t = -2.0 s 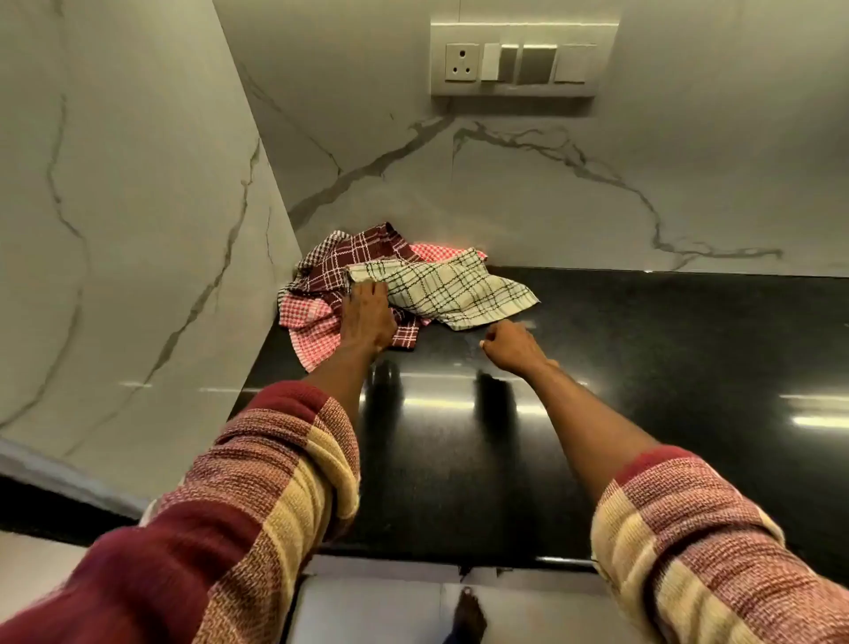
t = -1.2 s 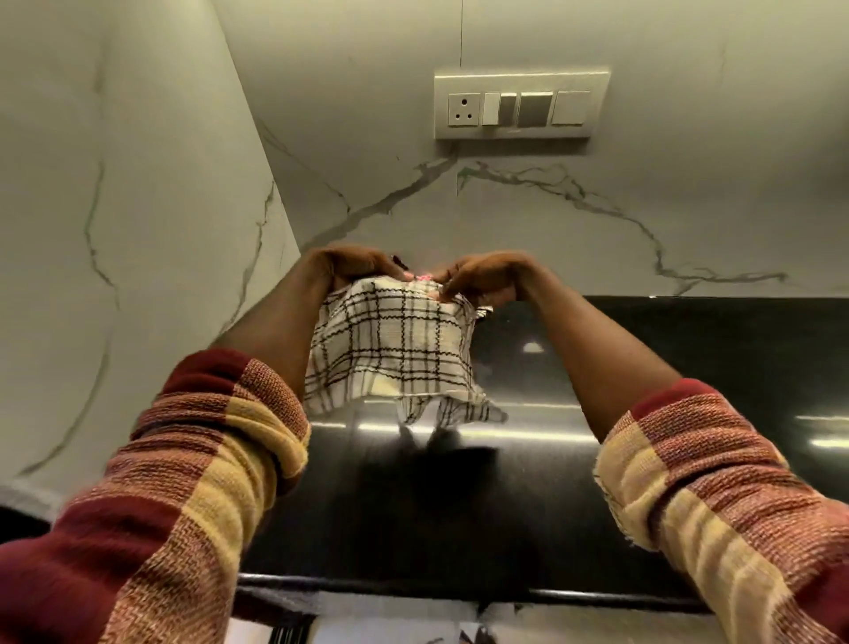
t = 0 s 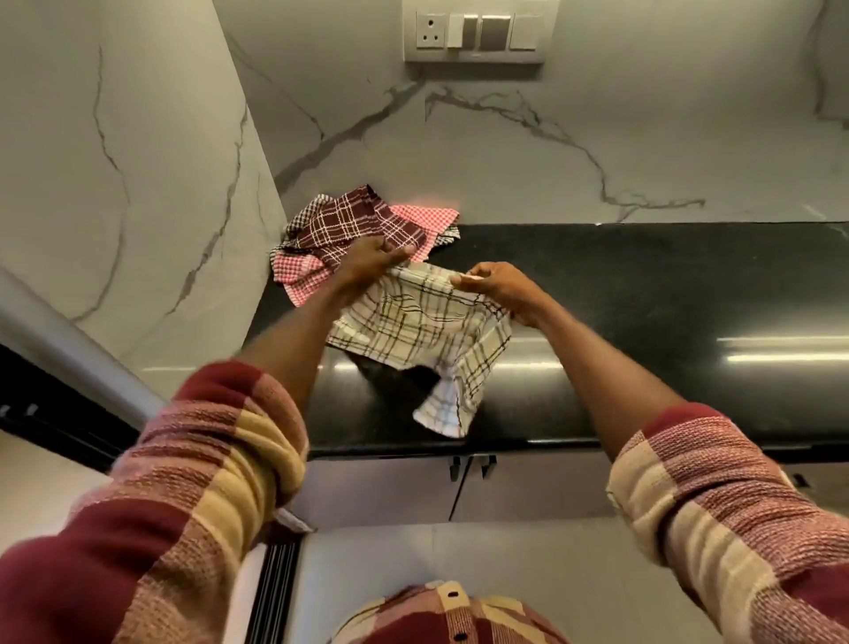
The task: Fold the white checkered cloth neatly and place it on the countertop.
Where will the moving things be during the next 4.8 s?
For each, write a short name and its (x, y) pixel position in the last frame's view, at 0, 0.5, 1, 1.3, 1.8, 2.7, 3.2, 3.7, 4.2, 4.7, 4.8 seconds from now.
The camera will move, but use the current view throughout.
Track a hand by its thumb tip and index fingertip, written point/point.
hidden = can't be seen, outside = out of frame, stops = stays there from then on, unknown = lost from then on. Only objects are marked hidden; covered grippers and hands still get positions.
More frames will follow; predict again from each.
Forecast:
white checkered cloth: (427, 329) (432, 228) (426, 384) (414, 393) (455, 389) (458, 386) (455, 371) (461, 288) (463, 345) (456, 329) (452, 333)
left hand: (408, 253)/(400, 261) (327, 129)/(336, 123) (361, 377)/(347, 397) (384, 387)/(372, 369) (347, 380)/(318, 379) (337, 385)/(344, 370) (323, 293)/(321, 293) (321, 314)/(323, 308) (320, 334)/(331, 333) (352, 319)/(349, 304) (364, 327)/(350, 308)
right hand: (449, 286)/(462, 291) (592, 162)/(589, 163) (521, 391)/(519, 395) (470, 380)/(474, 377) (569, 379)/(580, 363) (567, 363)/(561, 352) (581, 302)/(576, 306) (601, 315)/(593, 319) (586, 348)/(593, 341) (557, 334)/(557, 316) (549, 343)/(557, 316)

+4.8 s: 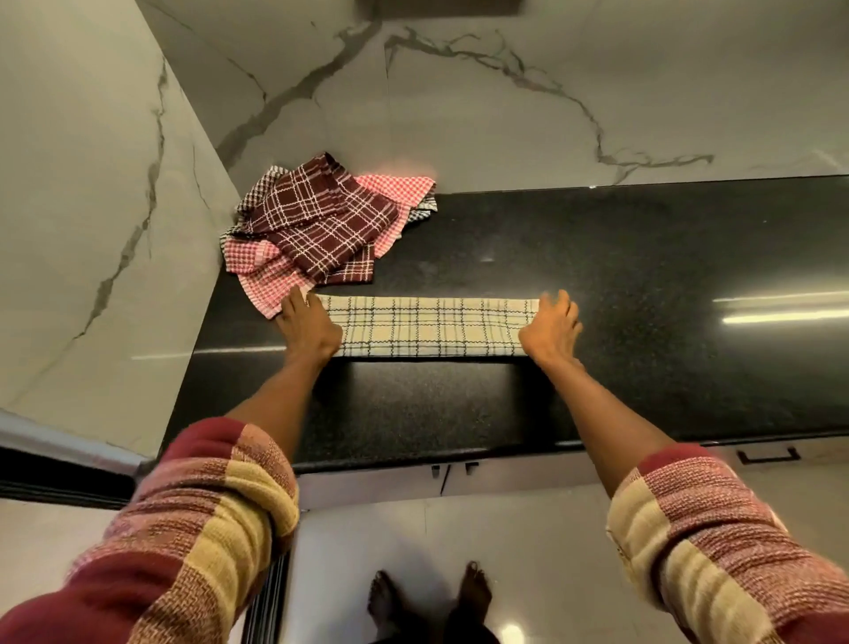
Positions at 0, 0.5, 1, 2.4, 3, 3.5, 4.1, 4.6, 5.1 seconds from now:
white checkered cloth: (427, 327) (440, 353) (433, 382) (453, 336) (450, 291) (452, 341) (451, 315) (444, 325) (461, 290)
left hand: (327, 325)/(311, 302) (410, 344)/(369, 331) (406, 368)/(388, 377) (416, 283)/(416, 271) (401, 329)/(409, 323) (420, 352)/(417, 346) (424, 320)/(424, 324) (428, 310)/(408, 326) (446, 273)/(449, 279)
right hand: (535, 333)/(544, 301) (453, 366)/(461, 374) (453, 379)/(477, 371) (479, 280)/(470, 276) (479, 333)/(473, 318) (475, 383)/(468, 359) (478, 316)/(478, 321) (468, 329)/(466, 315) (479, 277)/(495, 278)

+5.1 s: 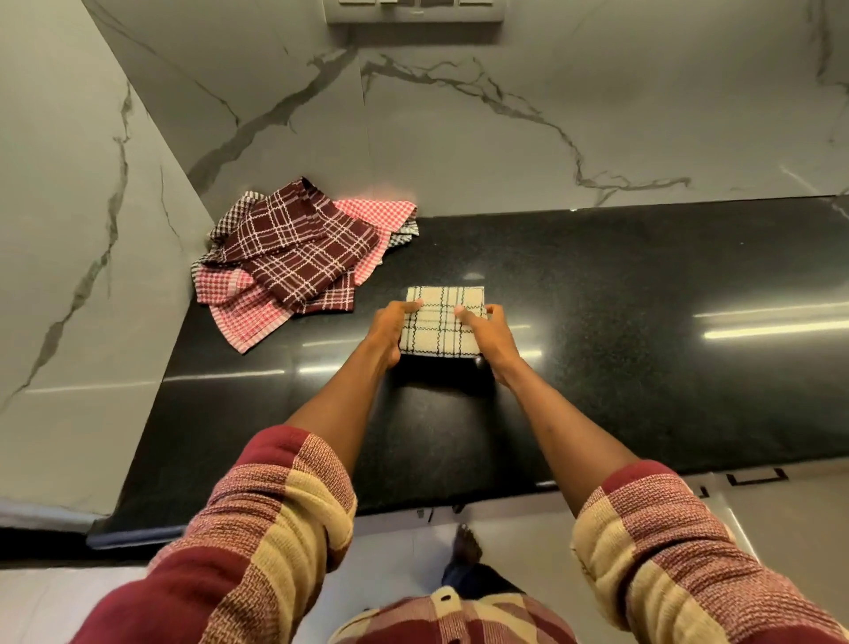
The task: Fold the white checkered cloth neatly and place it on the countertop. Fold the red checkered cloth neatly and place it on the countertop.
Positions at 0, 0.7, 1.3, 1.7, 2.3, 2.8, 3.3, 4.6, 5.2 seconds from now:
white checkered cloth: (443, 321) (487, 236) stops
dark red checkered cloth: (297, 246) (297, 246) (297, 246) (294, 249) (292, 248) (330, 281) (378, 323) (402, 273) (416, 434)
left hand: (426, 306)/(430, 312) (474, 245)/(467, 233) (338, 253)/(334, 243) (278, 255)/(271, 240) (276, 226)/(273, 222) (287, 167)/(318, 153) (365, 287)/(374, 276) (140, 193)/(171, 178) (342, 456)/(327, 432)
right hand: (460, 310)/(477, 310) (505, 238)/(507, 237) (413, 249)/(408, 249) (317, 240)/(313, 237) (311, 229)/(309, 219) (341, 206)/(341, 216) (384, 241)/(369, 240) (631, 208)/(609, 191) (474, 461)/(464, 420)

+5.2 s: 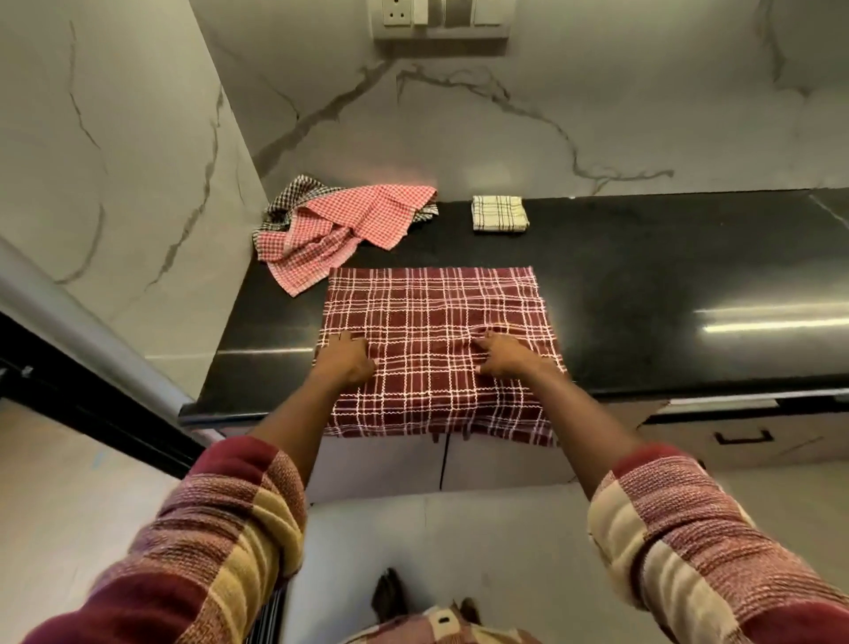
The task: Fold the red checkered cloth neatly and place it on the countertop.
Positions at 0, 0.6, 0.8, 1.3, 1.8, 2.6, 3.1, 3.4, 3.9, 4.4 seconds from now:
dark red checkered cloth: (435, 351) (436, 347) (436, 345) (433, 349) (429, 320) (436, 323) (432, 299) (427, 297) (443, 310) (435, 359)
left hand: (376, 362)/(363, 348) (320, 353)/(309, 358) (317, 349)/(309, 355) (312, 346)/(322, 338) (287, 247)/(287, 249) (299, 339)/(301, 333) (325, 290)/(326, 283) (335, 299)/(329, 285) (414, 318)/(408, 320) (410, 347)/(396, 362)
right hand: (482, 368)/(475, 342) (551, 346)/(569, 343) (554, 345)/(564, 343) (557, 346)/(544, 333) (579, 251)/(572, 249) (571, 330)/(567, 328) (541, 292)/(535, 279) (519, 302)/(523, 281) (451, 321)/(455, 327) (458, 374)/(470, 377)

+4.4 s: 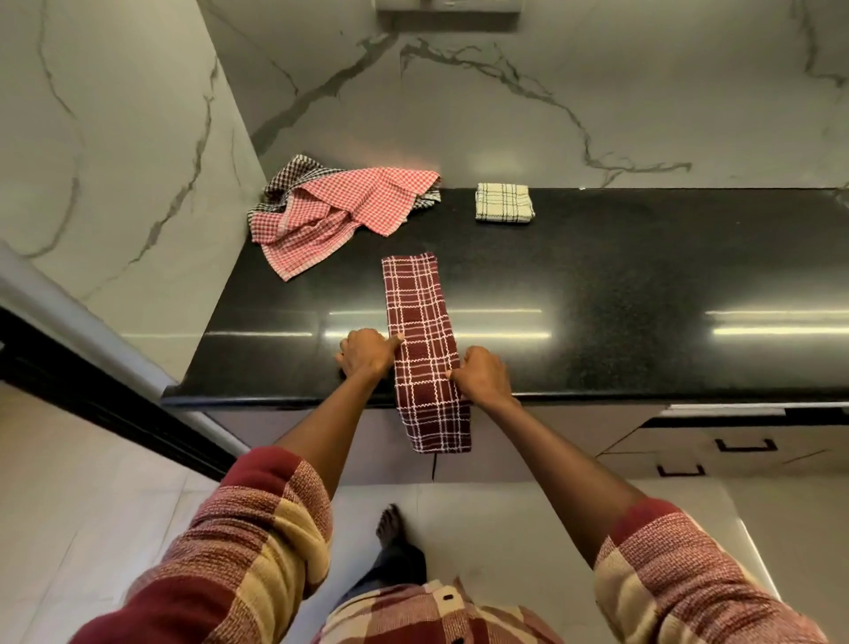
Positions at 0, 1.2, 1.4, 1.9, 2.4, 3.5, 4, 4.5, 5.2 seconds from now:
dark red checkered cloth: (424, 352) (408, 348) (403, 350) (399, 287) (406, 282) (418, 304) (413, 298) (417, 226) (476, 209)
left hand: (400, 339)/(386, 353) (378, 347)/(381, 327) (375, 337)/(380, 320) (368, 210)/(365, 210) (379, 235)/(373, 232) (404, 279)/(405, 284) (395, 288)/(403, 284) (396, 243)/(406, 225) (465, 199)/(467, 192)
right hand: (449, 368)/(461, 372) (427, 340)/(425, 314) (429, 342)/(415, 317) (416, 222)/(429, 220) (421, 247)/(432, 232) (428, 287)/(435, 291) (425, 293)/(427, 288) (440, 238)/(432, 220) (484, 211)/(496, 202)

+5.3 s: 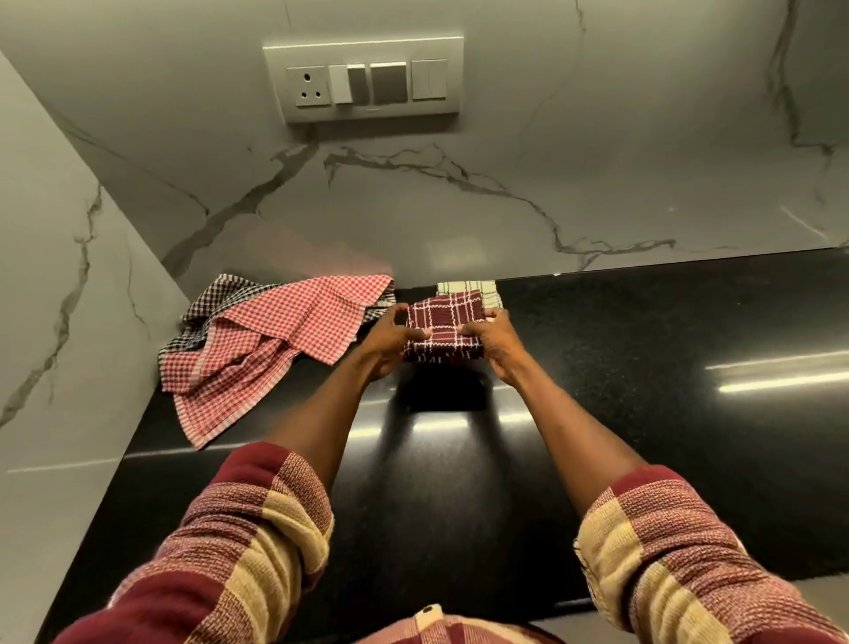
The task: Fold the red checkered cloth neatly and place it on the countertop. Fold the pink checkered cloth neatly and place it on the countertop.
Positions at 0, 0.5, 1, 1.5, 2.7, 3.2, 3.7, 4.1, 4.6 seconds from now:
dark red checkered cloth: (444, 328) (467, 294) stops
pink checkered cloth: (265, 341) (265, 341) (265, 341) (265, 341) hidden (299, 375) (349, 441) (315, 365) (329, 511)
left hand: (427, 341)/(417, 315) (448, 308)/(448, 296) (364, 349)/(352, 336) (259, 392)/(256, 382) unknown
right hand: (457, 332)/(477, 315) (490, 304)/(496, 297) (422, 327)/(450, 304) (324, 388)/(329, 366) unknown

